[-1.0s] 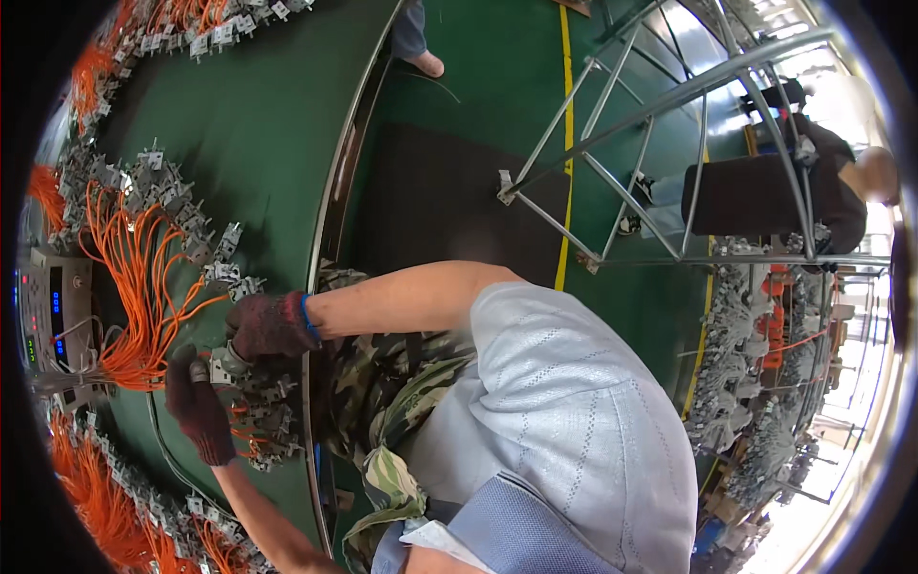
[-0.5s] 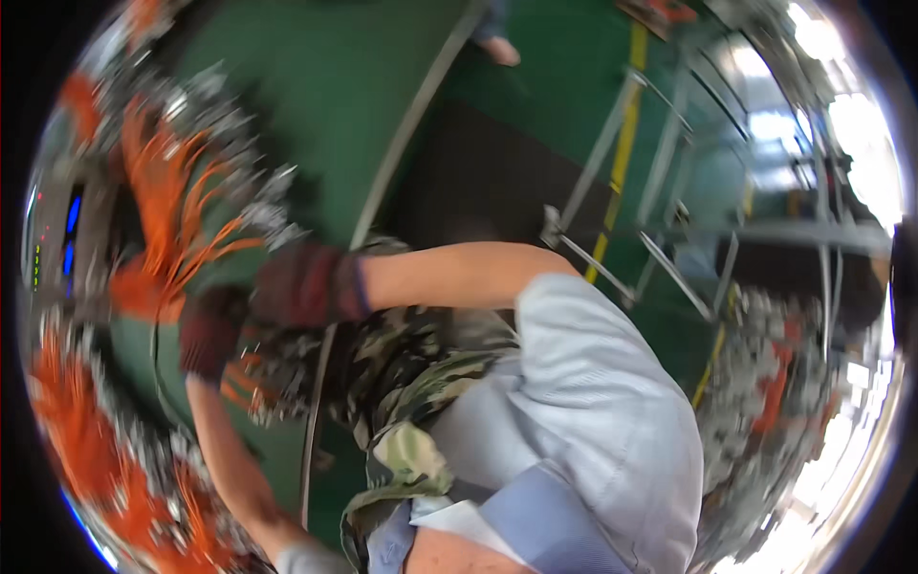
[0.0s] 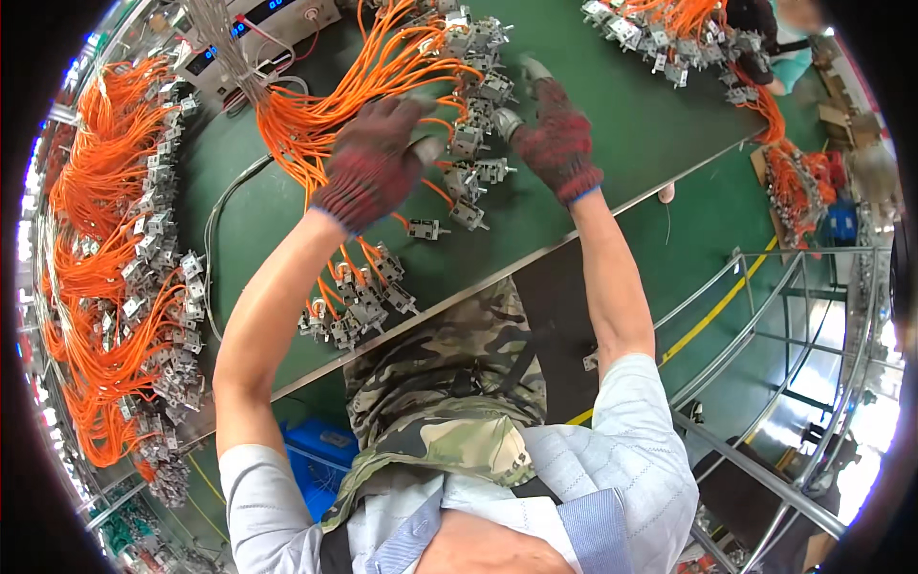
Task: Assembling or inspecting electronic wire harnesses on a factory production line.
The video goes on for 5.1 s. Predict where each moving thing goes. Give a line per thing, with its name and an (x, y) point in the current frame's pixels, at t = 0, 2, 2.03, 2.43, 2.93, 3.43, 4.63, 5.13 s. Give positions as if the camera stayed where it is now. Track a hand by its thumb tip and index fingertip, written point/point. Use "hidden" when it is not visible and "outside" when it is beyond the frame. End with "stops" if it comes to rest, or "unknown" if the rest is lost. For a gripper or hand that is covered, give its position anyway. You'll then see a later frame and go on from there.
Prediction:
bundle of orange wires with metal switches: (318, 132) (321, 135) (320, 132) (319, 133) (317, 145) (310, 177) (305, 169) (310, 159)
left hand: (434, 149)/(433, 112) (445, 131)/(449, 97) (447, 123)/(448, 91) (451, 59)/(435, 65) (456, 145)/(455, 142) (429, 204)/(425, 184) (421, 143)/(429, 113) (411, 107)/(416, 87)
right hand: (504, 110)/(527, 68) (473, 128)/(458, 87) (473, 131)/(459, 89) (491, 45)/(507, 13) (499, 145)/(511, 124) (508, 148)/(518, 118) (504, 77)/(518, 43) (471, 43)/(470, 25)

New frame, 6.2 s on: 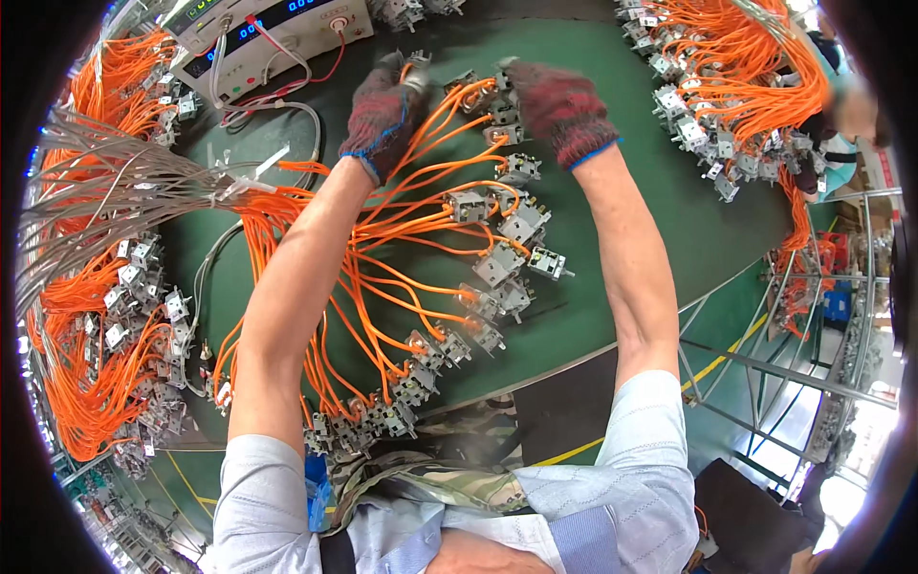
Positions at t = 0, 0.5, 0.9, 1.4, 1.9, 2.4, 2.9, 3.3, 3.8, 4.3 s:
bundle of orange wires with metal switches: (351, 237) (361, 239) (363, 235) (361, 243) (323, 241) (329, 231) (336, 234) (333, 234) (332, 239) (320, 234)
left hand: (427, 76)/(415, 55) (455, 97)/(420, 57) (462, 105)/(419, 54) (453, 88)/(429, 52) (468, 185)/(461, 133) (474, 228)/(486, 192) (479, 220)/(487, 190) (471, 217)/(478, 191) (477, 206)/(482, 182) (473, 169)/(468, 153)
right hand: (530, 88)/(518, 73) (537, 95)/(533, 86) (545, 101)/(545, 98) (503, 104)/(504, 90) (522, 218)/(536, 185) (518, 166)/(513, 145) (523, 151)/(516, 141) (522, 148)/(523, 132) (531, 245)/(555, 181) (514, 248)/(514, 197)

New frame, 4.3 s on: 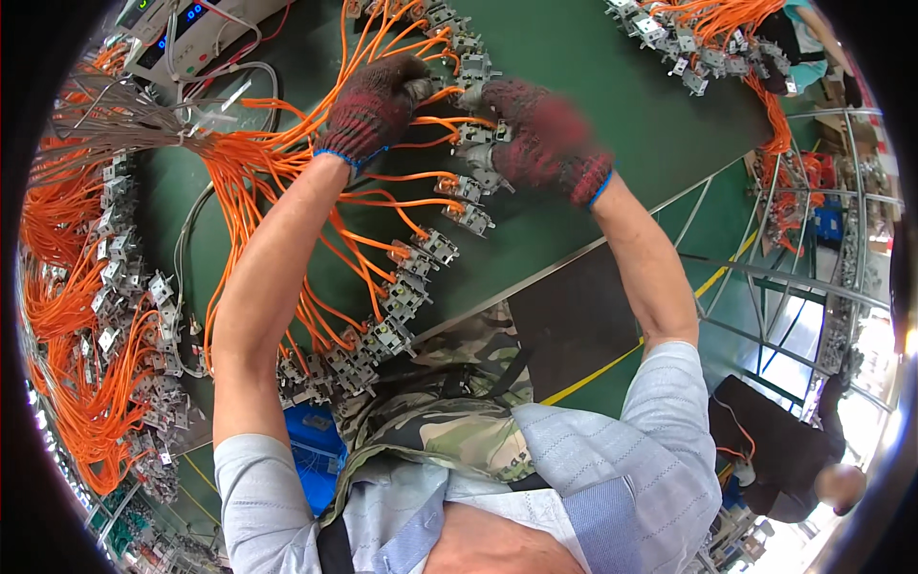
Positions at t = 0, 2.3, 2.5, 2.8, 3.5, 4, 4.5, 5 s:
bundle of orange wires with metal switches: (287, 169) (380, 137) (355, 154) (316, 171) (331, 159) (326, 161) (385, 152) (385, 152)
grey test lead with clips: (179, 323) (179, 323) (179, 323) (179, 323) (179, 323) (179, 323) (179, 323) (113, 368)
left hand: (431, 83)/(425, 72) (319, 125)/(300, 84) (244, 192)/(206, 155) (274, 156)/(215, 136) (277, 80)/(271, 78) (242, 134)/(214, 99) (206, 344)/(187, 345) (118, 379)/(117, 357)
right hand: (484, 148)/(476, 99) (512, 161)/(518, 153) (558, 71)/(560, 56) outside (437, 30)/(464, 20) (463, 37)/(490, 25) (484, 50)/(479, 32) (314, 298)/(275, 259)

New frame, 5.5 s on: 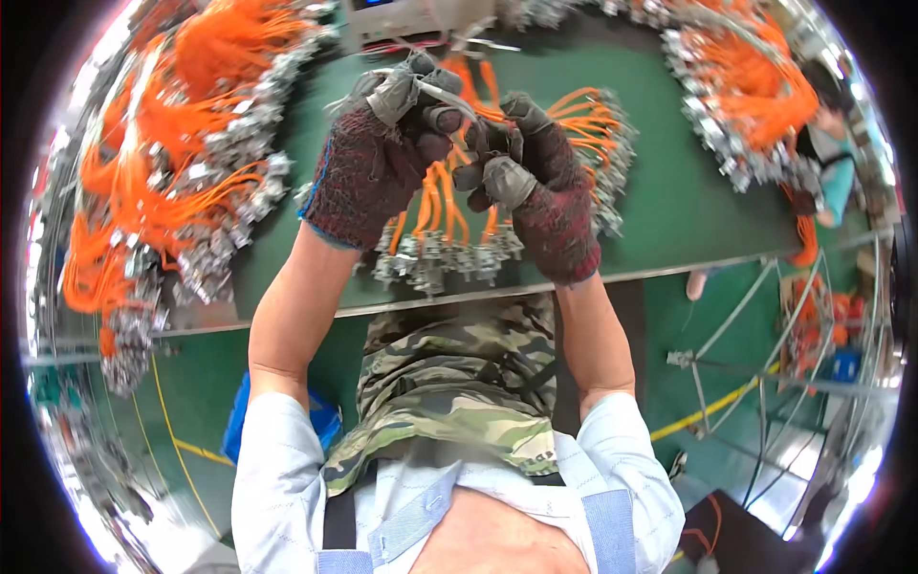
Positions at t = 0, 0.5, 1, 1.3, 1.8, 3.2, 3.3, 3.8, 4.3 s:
grey test lead with clips: (452, 103) (593, 199) (646, 67) (609, 77) (596, 80) (604, 81) (604, 81) (622, 94) (639, 104)
left hand: (391, 74)/(429, 63) (600, 180)/(602, 146) (589, 105)/(585, 97) stops
right hand: (495, 172)/(502, 112) (600, 296)/(609, 270) (671, 72)/(669, 59) (622, 75)/(621, 71) (612, 77)/(609, 74) (617, 87)/(615, 76) (616, 88)/(615, 78) (629, 101)/(628, 91) (647, 106)/(646, 100)

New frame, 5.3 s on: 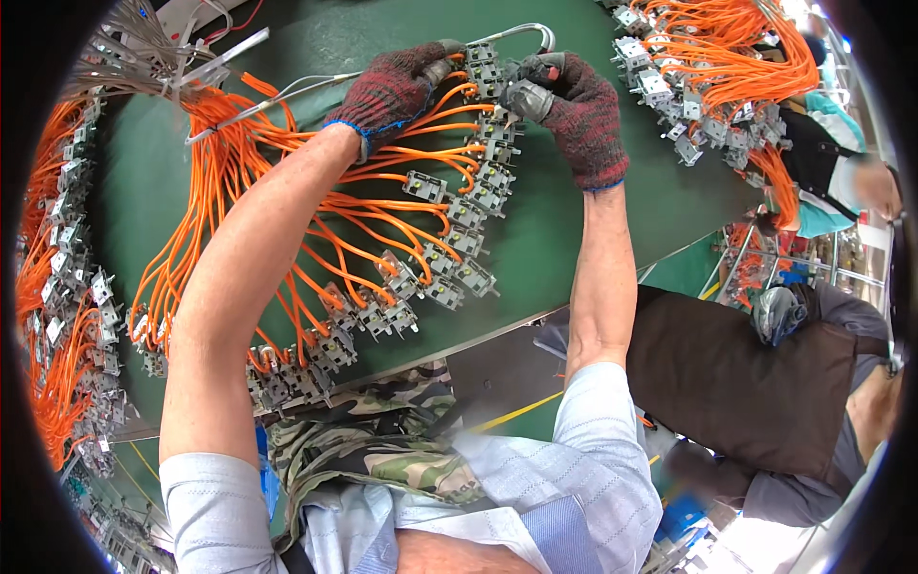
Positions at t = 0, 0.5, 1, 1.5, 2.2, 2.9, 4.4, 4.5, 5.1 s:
grey test lead with clips: (531, 57) (559, 97) (546, 99) (554, 120) (547, 140) (534, 159) (540, 161) (540, 161) (570, 189)
left hand: (448, 64)/(456, 49) (447, 71)/(450, 55) (447, 67)/(448, 50) (451, 67)/(458, 52) (452, 70)/(446, 45) (453, 63)/(455, 40) (359, 214)/(361, 149) (359, 216)/(359, 149) (356, 222)/(357, 150)
right hand: (517, 96)/(527, 72) (556, 129)/(565, 104) (546, 133)/(553, 106) (536, 144)/(549, 131) (522, 169)/(539, 149) (503, 195)/(522, 166) (511, 191)/(525, 174) (509, 192)/(523, 174) (527, 212)/(546, 197)

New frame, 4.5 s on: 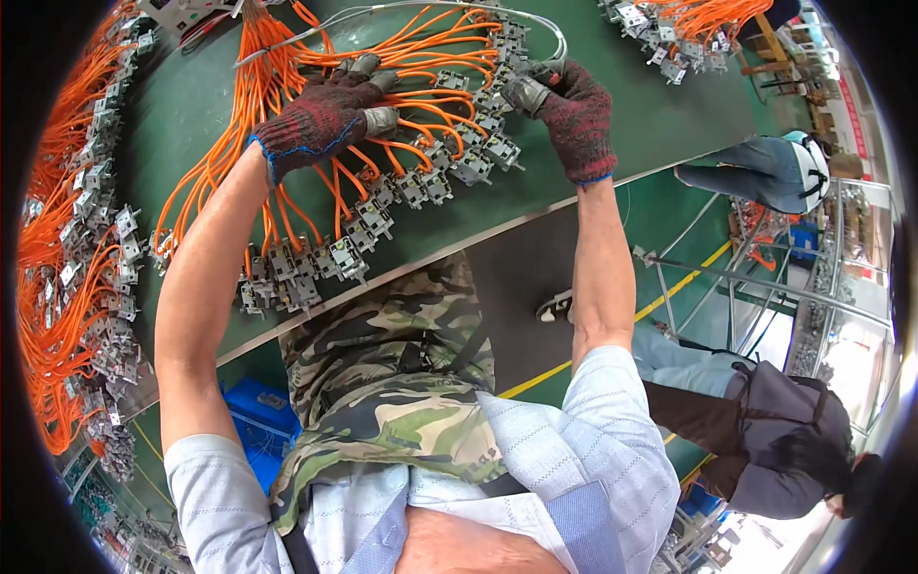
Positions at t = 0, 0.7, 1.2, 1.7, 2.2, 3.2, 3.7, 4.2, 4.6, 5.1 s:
grey test lead with clips: (542, 63) (570, 78) (560, 113) (537, 84) (530, 82) (557, 129) (524, 142) (524, 142) (521, 161) (516, 171)
right hand: (519, 88)/(529, 78) (537, 95)/(552, 90) (535, 122)/(549, 126) (511, 105)/(521, 98) (499, 108)/(513, 100) (519, 144)/(533, 127) (489, 168)/(510, 149) (481, 160)/(499, 146) (498, 168)/(512, 158) (484, 185)/(502, 173)

